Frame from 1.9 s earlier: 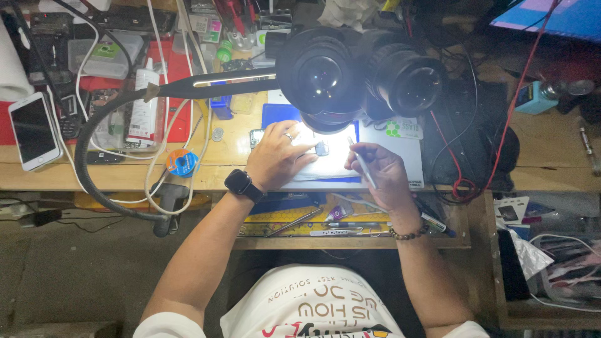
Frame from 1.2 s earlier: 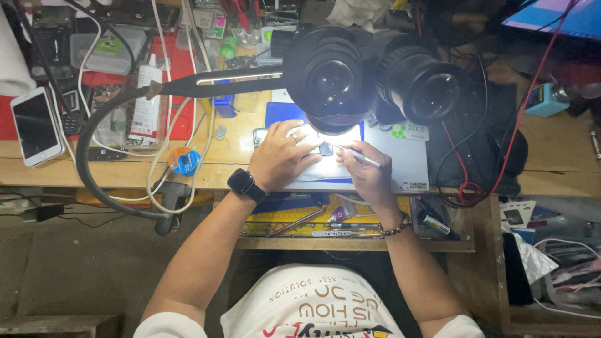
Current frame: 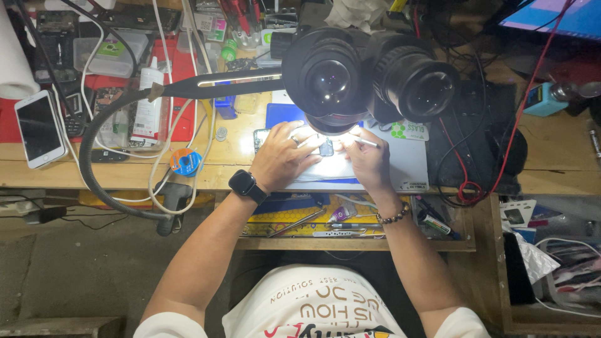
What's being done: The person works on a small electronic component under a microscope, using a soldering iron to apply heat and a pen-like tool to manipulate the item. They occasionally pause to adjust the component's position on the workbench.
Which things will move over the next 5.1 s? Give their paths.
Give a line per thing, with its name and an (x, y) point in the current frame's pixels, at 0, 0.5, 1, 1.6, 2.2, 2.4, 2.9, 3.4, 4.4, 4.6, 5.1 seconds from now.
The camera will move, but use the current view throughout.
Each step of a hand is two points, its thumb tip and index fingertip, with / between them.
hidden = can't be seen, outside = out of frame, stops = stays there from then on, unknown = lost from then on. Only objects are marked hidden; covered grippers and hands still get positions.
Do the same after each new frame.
silver pen-like precision knife: (359, 140) (360, 135) (369, 158) (368, 158) (369, 151) stops
soldering iron with green collar: hidden hidden hidden hidden hidden hidden (477, 58) (435, 205) (365, 174) stops
right hand: (344, 139)/(341, 139) (345, 133)/(341, 135) (364, 157)/(361, 148) (383, 170)/(363, 151) (441, 58)/(439, 49) (418, 36)/(430, 26) (449, 38)/(462, 44) (420, 200)/(435, 192) (351, 166)/(358, 161) (349, 165)/(353, 157) (345, 164)/(350, 158)

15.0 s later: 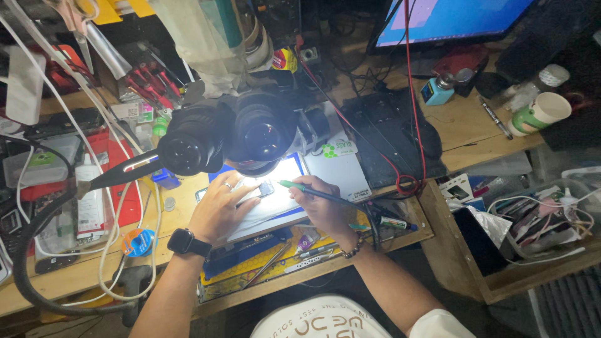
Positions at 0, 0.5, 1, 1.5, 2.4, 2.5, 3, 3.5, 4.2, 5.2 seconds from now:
soldering iron with green collar: (307, 190) (306, 191) (306, 190) (306, 190) (305, 189) (305, 190) (305, 189) (304, 188) (305, 177) (302, 179)
right hand: (292, 190)/(293, 184) (292, 191)/(293, 184) (292, 191)/(293, 185) (292, 191)/(293, 184) (291, 190)/(292, 184) (291, 191)/(292, 184) (292, 191)/(292, 183) (289, 188)/(290, 183) (293, 175)/(293, 172) (284, 179)/(288, 176)

